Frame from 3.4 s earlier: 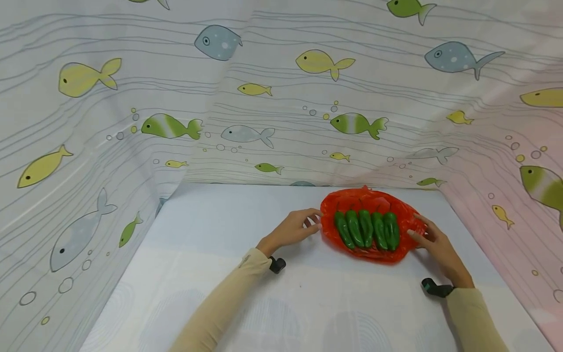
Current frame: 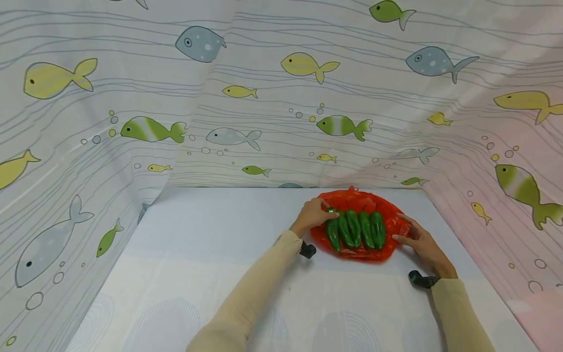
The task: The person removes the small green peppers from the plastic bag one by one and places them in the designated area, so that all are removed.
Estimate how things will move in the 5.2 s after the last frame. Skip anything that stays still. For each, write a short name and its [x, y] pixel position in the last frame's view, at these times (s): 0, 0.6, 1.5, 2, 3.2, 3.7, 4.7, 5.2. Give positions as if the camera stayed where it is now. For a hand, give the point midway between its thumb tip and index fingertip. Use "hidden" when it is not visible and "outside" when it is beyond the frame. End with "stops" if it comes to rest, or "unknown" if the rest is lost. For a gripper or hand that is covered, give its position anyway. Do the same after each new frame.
small green pepper: [333, 231] [334, 230] [331, 226] [324, 222] [296, 224] [279, 224] [245, 224] [230, 225]
left hand: [329, 212] [336, 212] [329, 205] [322, 203] [293, 204] [274, 205] [241, 204] [226, 206]

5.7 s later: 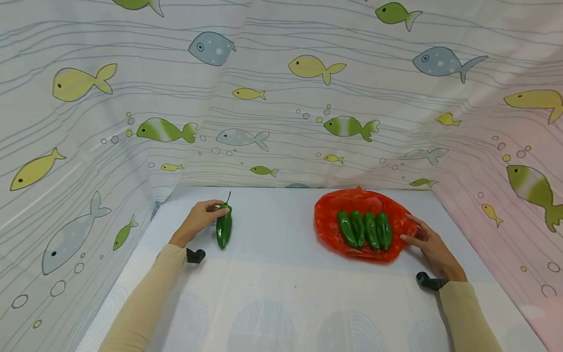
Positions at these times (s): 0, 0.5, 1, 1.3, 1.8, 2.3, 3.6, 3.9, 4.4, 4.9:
small green pepper: [223, 226] [213, 229] [211, 228] stops
left hand: [220, 207] [210, 212] [208, 211] [209, 212] [209, 211] [206, 205] [254, 198] [269, 197] [288, 201] [311, 203]

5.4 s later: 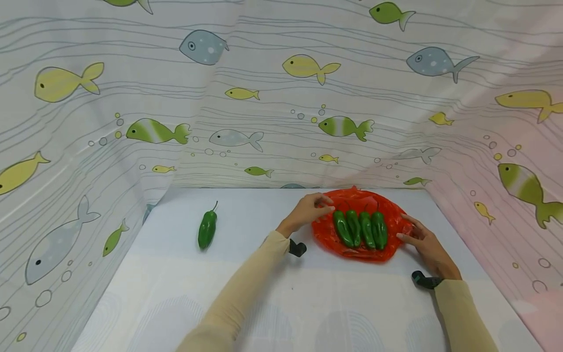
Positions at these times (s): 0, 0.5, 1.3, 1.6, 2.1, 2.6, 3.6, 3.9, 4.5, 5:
left hand: [329, 208] [338, 210] [336, 212] [336, 215] [336, 220] [339, 222] [343, 215] [343, 214] [338, 212] [336, 210]

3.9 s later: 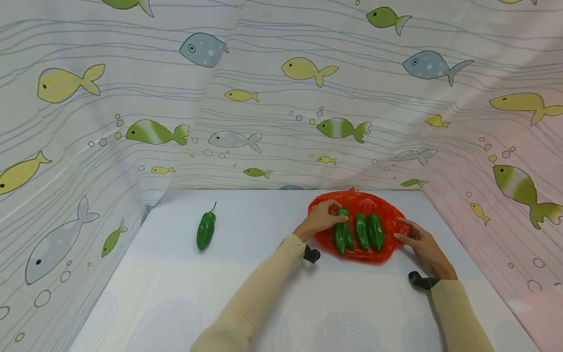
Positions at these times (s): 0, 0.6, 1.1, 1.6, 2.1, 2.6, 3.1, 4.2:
small green pepper: [340, 232] [336, 231] [334, 228] [326, 227] [314, 226] [300, 225] [288, 224] [262, 224]
left hand: [341, 215] [336, 213] [334, 211] [325, 209] [312, 208] [298, 207] [285, 206] [259, 207]

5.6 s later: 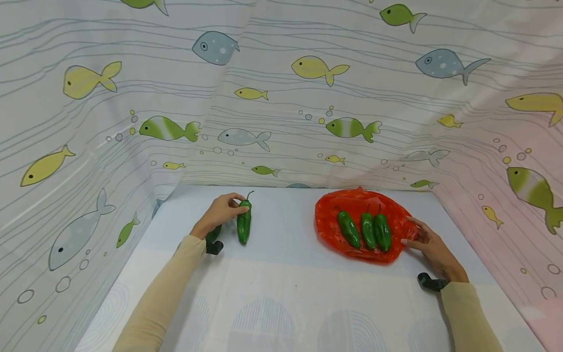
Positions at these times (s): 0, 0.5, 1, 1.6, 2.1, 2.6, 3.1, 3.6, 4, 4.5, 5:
small green pepper: [244, 222] [239, 222] [235, 222] [234, 221] [229, 224] stops
left hand: [241, 205] [236, 206] [233, 205] [231, 206] [230, 207] [241, 201] [264, 201] [292, 204] [308, 207] [321, 212] [337, 218]

